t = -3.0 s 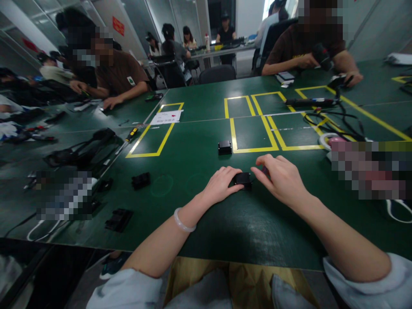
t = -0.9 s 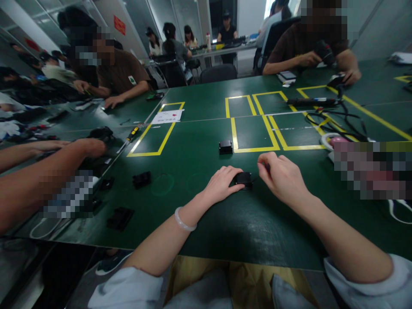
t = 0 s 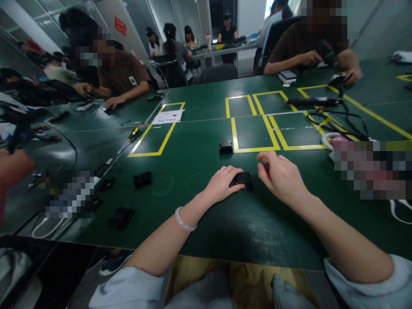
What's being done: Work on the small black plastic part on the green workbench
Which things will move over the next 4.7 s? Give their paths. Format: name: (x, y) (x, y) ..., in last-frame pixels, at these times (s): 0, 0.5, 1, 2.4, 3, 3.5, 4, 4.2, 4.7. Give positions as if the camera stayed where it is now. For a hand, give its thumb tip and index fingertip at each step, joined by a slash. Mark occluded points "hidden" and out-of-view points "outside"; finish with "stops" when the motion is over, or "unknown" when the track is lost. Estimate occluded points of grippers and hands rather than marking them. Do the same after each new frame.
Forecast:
left hand: (245, 186)/(244, 174) (245, 186)/(244, 174) (244, 186)/(245, 173) (230, 185)/(231, 167) unknown

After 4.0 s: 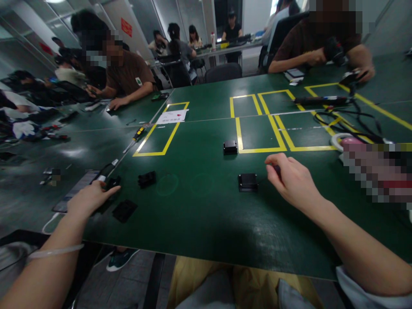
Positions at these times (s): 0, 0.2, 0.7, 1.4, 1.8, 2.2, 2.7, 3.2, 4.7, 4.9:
flat black plastic plate: (124, 210) (124, 210) (124, 210) (124, 210) (124, 210) (124, 210) (124, 210) (125, 211) (122, 202) (122, 202)
small black plastic block: (113, 183) (114, 183) (117, 184) (121, 182) (126, 182) (117, 186) (107, 207) hidden hidden hidden
left hand: (120, 185)/(104, 187) (122, 181)/(105, 188) (121, 186)/(110, 185) (123, 186)/(116, 179) (124, 185)/(127, 176) (115, 191)/(117, 182) (105, 212)/(114, 199) (111, 212)/(127, 202) (128, 191)/(129, 186) (133, 188)/(134, 184)

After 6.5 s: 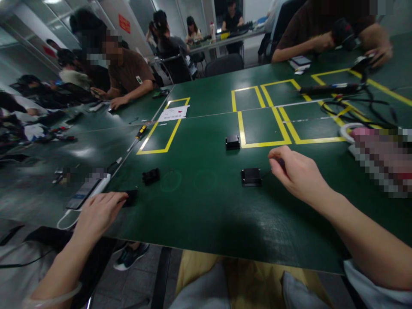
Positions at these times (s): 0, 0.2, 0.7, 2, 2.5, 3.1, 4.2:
left hand: (124, 201)/(127, 198) (125, 202)/(127, 197) (124, 203)/(127, 199) (151, 198)/(153, 191) (241, 193)/(243, 167) (250, 182)/(250, 171) (250, 182)/(250, 171)

